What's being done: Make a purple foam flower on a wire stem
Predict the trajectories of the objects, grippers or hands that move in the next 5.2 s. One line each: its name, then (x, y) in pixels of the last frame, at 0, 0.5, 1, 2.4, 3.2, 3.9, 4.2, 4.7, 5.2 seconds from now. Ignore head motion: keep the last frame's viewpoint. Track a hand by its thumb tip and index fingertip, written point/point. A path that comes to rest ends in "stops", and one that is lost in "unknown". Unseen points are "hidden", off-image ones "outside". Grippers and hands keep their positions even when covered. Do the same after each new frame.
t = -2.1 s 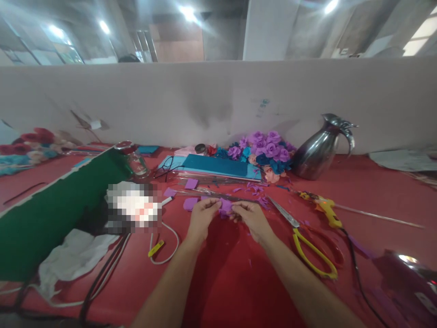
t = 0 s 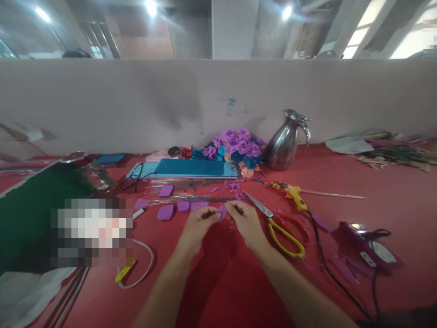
yellow hot glue gun: (294, 194) hidden hidden (258, 205) (247, 214) (247, 212) (268, 194) (281, 188) (284, 190)
purple foam petal: (222, 210) (212, 209) (209, 211) (221, 225) (223, 229) (222, 227) (221, 222) (218, 207) (215, 206)
thin wire stem: hidden hidden (198, 202) (212, 215) (216, 217) (216, 217) (212, 209) (203, 207) (206, 206)
left hand: (223, 214)/(222, 214) (217, 211)/(211, 213) (211, 210)/(207, 210) (215, 220)/(219, 221) (216, 221)/(220, 221) (215, 220)/(220, 223) (218, 216)/(219, 219) (212, 208)/(207, 211) (213, 207)/(207, 211)

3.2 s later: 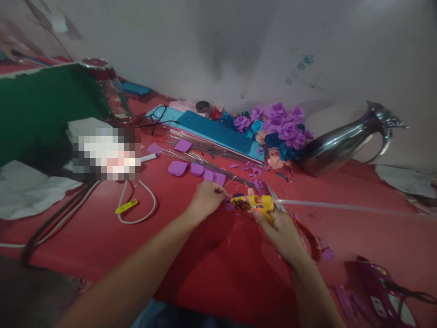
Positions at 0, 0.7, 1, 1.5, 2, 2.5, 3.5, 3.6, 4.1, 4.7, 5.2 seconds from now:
yellow hot glue gun: (260, 203) (263, 201) (293, 193) (310, 193) (314, 197) stops
purple foam petal: (229, 207) (230, 205) (232, 200) (237, 184) (234, 182) (235, 198) stops
thin wire stem: (226, 192) (226, 192) (227, 183) (220, 177) (224, 178) (224, 193) (228, 194) (228, 194) (227, 192) stops
left hand: (225, 196)/(229, 198) (224, 195)/(229, 200) (231, 192)/(231, 196) (232, 182)/(222, 183) (233, 182)/(222, 183) (218, 193)/(222, 195) (217, 197)/(223, 201) (216, 197)/(223, 200) (216, 191)/(221, 193) (214, 193)/(222, 195) (212, 191)/(219, 194)
right hand: (255, 210)/(250, 214) (258, 209)/(255, 213) (286, 196)/(285, 212) (307, 190)/(304, 196) (240, 186)/(238, 186) (245, 200)/(239, 201) stops

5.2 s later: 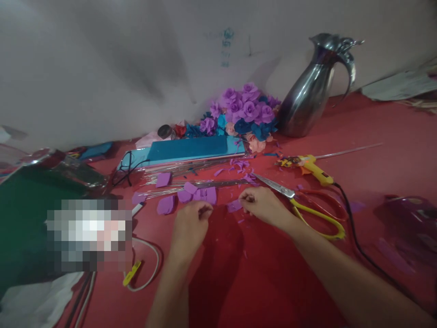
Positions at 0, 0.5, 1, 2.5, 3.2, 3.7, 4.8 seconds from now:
left hand: (207, 212)/(216, 212) (207, 210)/(213, 209) (210, 212)/(217, 211) (224, 213)/(227, 205) (223, 210)/(226, 203) (224, 213)/(228, 208) (225, 215)/(230, 211)
right hand: (244, 202)/(240, 208) (244, 202)/(240, 208) (244, 203)/(239, 207) (238, 201)/(236, 200) (237, 202)/(233, 199) (238, 203)/(233, 200) (236, 201)/(238, 207)

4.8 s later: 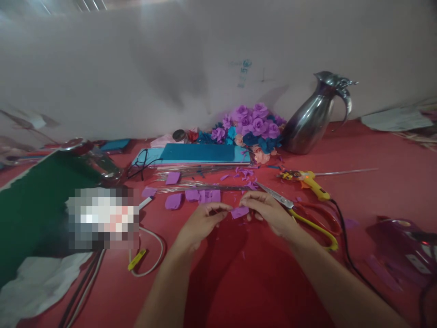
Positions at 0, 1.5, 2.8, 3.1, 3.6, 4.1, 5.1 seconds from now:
purple foam petal: (240, 212) (239, 213) (230, 193) (228, 195) (228, 196) (231, 196) (233, 198)
left hand: (230, 214)/(235, 211) (227, 211)/(237, 209) (234, 203)/(233, 202) (234, 203)/(233, 200) (228, 200)/(225, 199) (232, 202)/(229, 201) (234, 203)/(233, 203)
right hand: (241, 202)/(242, 207) (243, 210)/(240, 214) (231, 213)/(230, 215) (232, 208)/(234, 210) (233, 209)/(234, 211) (234, 204)/(236, 211) (236, 206)/(240, 216)

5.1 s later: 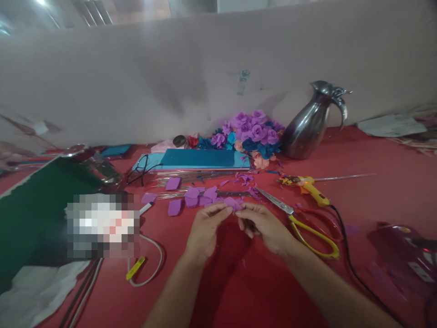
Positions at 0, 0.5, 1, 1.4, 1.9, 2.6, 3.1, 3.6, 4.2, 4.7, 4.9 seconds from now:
left hand: (235, 209)/(233, 210) (233, 208)/(229, 209) (230, 208)/(228, 210) (230, 206)/(226, 208) (228, 207)/(220, 200) (228, 206)/(228, 205) (233, 209)/(232, 214) (235, 211)/(234, 215) (233, 213)/(229, 216) (230, 211)/(229, 216) (225, 207)/(228, 211)
right hand: (236, 213)/(241, 222) (234, 213)/(235, 217) (233, 213)/(235, 224) (233, 214)/(233, 221) (232, 216)/(231, 221) (235, 212)/(234, 222) (233, 213)/(233, 224) (232, 214)/(231, 225) (229, 217)/(227, 222) (230, 219)/(229, 226) (230, 219)/(228, 226)

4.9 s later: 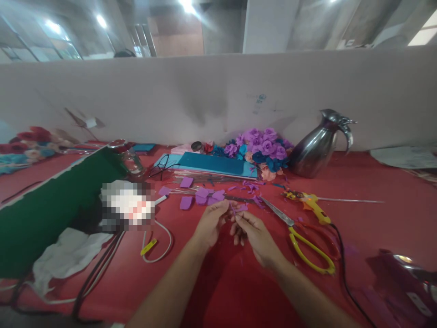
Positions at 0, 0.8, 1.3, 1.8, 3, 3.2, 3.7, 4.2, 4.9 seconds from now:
thin wire stem: hidden hidden (238, 218) (239, 234) hidden hidden hidden hidden hidden
left hand: (232, 204)/(234, 209) (235, 212)/(232, 214) (237, 212)/(233, 215) (246, 219)/(244, 219) (189, 193)/(186, 194) (188, 193)/(186, 192) (192, 194)/(188, 195) (205, 203)/(201, 203) (198, 194)/(195, 197)
right hand: (236, 216)/(233, 222) (230, 222)/(231, 226) (244, 208)/(243, 217) (244, 209)/(243, 217) (224, 198)/(221, 198) (225, 197)/(222, 198) (227, 212)/(217, 213) (239, 210)/(234, 209) (222, 197)/(216, 196)

